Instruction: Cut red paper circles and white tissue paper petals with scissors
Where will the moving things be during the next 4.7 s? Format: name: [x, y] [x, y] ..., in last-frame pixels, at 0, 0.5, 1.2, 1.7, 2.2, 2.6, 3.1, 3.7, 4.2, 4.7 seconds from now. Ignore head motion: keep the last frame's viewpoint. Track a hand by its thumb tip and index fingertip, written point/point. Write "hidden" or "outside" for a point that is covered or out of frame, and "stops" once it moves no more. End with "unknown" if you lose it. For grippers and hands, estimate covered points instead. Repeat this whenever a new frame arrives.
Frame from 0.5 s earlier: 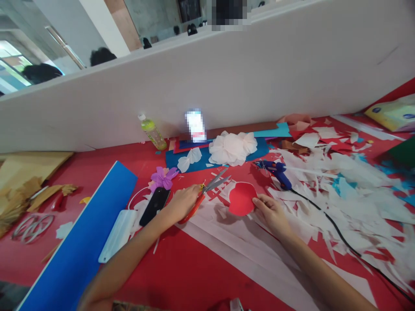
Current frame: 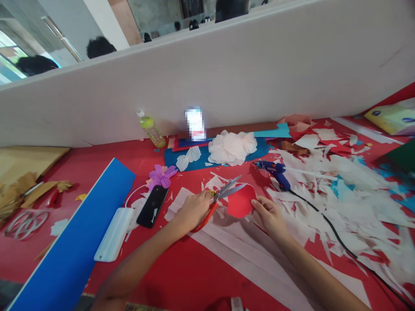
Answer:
scissors with red and yellow handles: [216, 198] [218, 199] [218, 198] [213, 198] [214, 200] [214, 200] [214, 200] [206, 205] stops
red paper circle with white tissue backing: [241, 201] [241, 202] [242, 200] [243, 201] [242, 203] [243, 203] [242, 202] [244, 208] [240, 212] [240, 213]
left hand: [214, 203]/[211, 200] [213, 204]/[211, 203] [215, 204]/[212, 204] [207, 205]/[210, 200] [206, 208]/[208, 204] [206, 207]/[206, 206] [206, 207]/[205, 207] [199, 207]/[199, 207] [203, 211]/[197, 208] [205, 212]/[197, 208]
right hand: [251, 200]/[250, 207] [251, 201]/[251, 207] [252, 200]/[250, 206] [253, 200]/[253, 208] [252, 201]/[251, 210] [253, 201]/[252, 209] [252, 202]/[253, 208] [252, 201]/[259, 211] [248, 201]/[252, 210] [246, 202]/[251, 211]

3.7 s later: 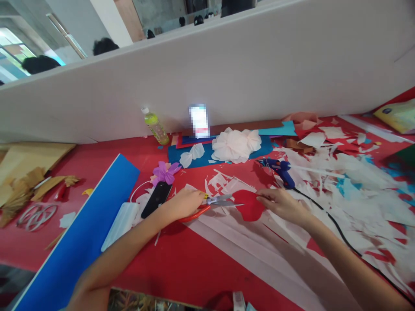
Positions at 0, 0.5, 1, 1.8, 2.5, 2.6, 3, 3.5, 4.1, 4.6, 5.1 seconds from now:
scissors with red and yellow handles: [209, 201] [210, 202] [211, 204] [210, 207] [208, 204] [206, 201] [205, 196] [210, 197] [225, 201] [238, 202] [241, 199]
red paper circle with white tissue backing: [248, 205] [244, 208] [244, 209] [245, 211] [245, 206] [248, 201] [255, 189] [256, 190] [258, 189] [263, 187] [263, 187]
left hand: [203, 202]/[202, 203] [207, 206]/[201, 204] [209, 208]/[201, 204] [206, 210]/[200, 207] [199, 206]/[201, 204] [199, 204]/[200, 201] [200, 200]/[198, 199] [209, 202]/[204, 200] [218, 211]/[219, 212] [233, 212]/[233, 211] [239, 208]/[236, 208]
right hand: [257, 198]/[263, 208] [253, 198]/[256, 206] [250, 199]/[255, 208] [252, 200]/[257, 208] [253, 197]/[257, 205] [256, 194]/[262, 201] [266, 188]/[265, 193] [265, 191]/[260, 197] [267, 191]/[265, 192] [271, 190]/[269, 189] [271, 190]/[270, 190]

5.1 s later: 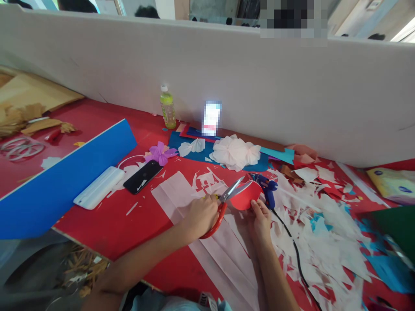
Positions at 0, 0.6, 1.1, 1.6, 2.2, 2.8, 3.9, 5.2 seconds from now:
scissors with red and yellow handles: [222, 200] [222, 200] [221, 200] [214, 195] [221, 203] [224, 202] [223, 204] [198, 201]
left hand: [217, 206]/[214, 206] [214, 207]/[215, 206] [217, 207]/[213, 208] [209, 203]/[208, 204] [212, 211]/[212, 211] [213, 209]/[216, 210] [218, 210]/[215, 212] [190, 204]/[188, 203]

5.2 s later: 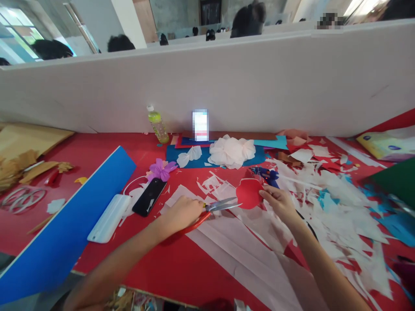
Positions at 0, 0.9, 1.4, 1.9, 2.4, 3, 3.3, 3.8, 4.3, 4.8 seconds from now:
scissors with red and yellow handles: [208, 208] [210, 209] [210, 210] [210, 212] [203, 206] [208, 196] stops
red paper circle with white tissue backing: [250, 194] [236, 206] [234, 207] [233, 209] [239, 199] [236, 202] [236, 203] [237, 204] stops
left hand: [202, 213]/[200, 212] [203, 209]/[200, 208] [200, 208]/[199, 209] [201, 212]/[198, 212] [192, 208]/[197, 205] [202, 203]/[207, 202] [205, 203]/[207, 204] [198, 207]/[205, 205] [201, 206]/[200, 208] [201, 206]/[201, 207]
right hand: [258, 193]/[261, 199] [244, 196]/[246, 205] [242, 195]/[242, 204] [241, 197]/[242, 205] [247, 191]/[251, 199] [243, 194]/[250, 204] stops

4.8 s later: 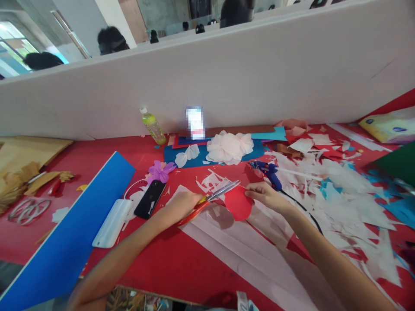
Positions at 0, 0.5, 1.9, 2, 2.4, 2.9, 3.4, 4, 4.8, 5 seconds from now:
scissors with red and yellow handles: [207, 199] [205, 200] [204, 202] [204, 202] [203, 205] [201, 209] [199, 215] [197, 205] [189, 198] [189, 198]
red paper circle with white tissue backing: [238, 204] [239, 205] [237, 210] [237, 210] [238, 211] [240, 215] [242, 220] [240, 218] [235, 217] [235, 216]
left hand: [200, 206]/[201, 206] [196, 204]/[197, 208] [197, 208]/[198, 210] [198, 207]/[198, 209] [198, 208]/[196, 212] [194, 210]/[190, 216] [189, 219]/[189, 224] [193, 210]/[193, 207] [227, 205]/[221, 212] [226, 203]/[219, 209]
right hand: [243, 193]/[250, 201] [243, 195]/[252, 201] [242, 199]/[248, 204] [242, 199]/[248, 204] [243, 200]/[249, 204] [246, 203]/[246, 209] [244, 206]/[246, 213] [246, 205]/[249, 211] [239, 204]/[240, 211] [238, 203]/[239, 209]

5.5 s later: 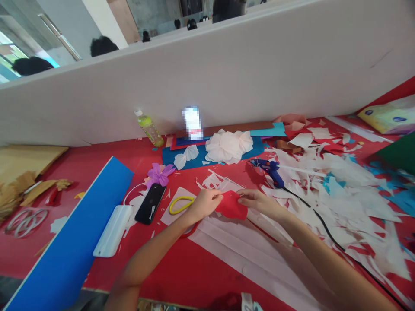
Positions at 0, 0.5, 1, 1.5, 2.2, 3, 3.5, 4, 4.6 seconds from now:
scissors with red and yellow handles: [189, 206] [189, 206] [189, 206] [199, 202] [199, 203] [199, 199] [207, 201] [216, 199] [217, 199]
red paper circle with white tissue backing: [231, 206] [230, 204] [231, 205] [237, 202] [240, 202] [240, 200] [241, 199] [238, 205] [238, 205]
left hand: [221, 196]/[214, 202] [220, 196]/[214, 202] [221, 198]/[220, 205] [199, 211]/[196, 204] [194, 225]/[188, 202] [187, 210]/[191, 207] [192, 205]/[196, 204] [200, 203]/[204, 202] [199, 202]/[204, 202]
right hand: [237, 201]/[233, 203] [237, 200]/[237, 202] [237, 199]/[236, 204] [245, 196]/[247, 202] [246, 195]/[250, 202] [247, 193]/[250, 200] [249, 193]/[252, 200] [247, 198]/[245, 204] [246, 198]/[244, 204]

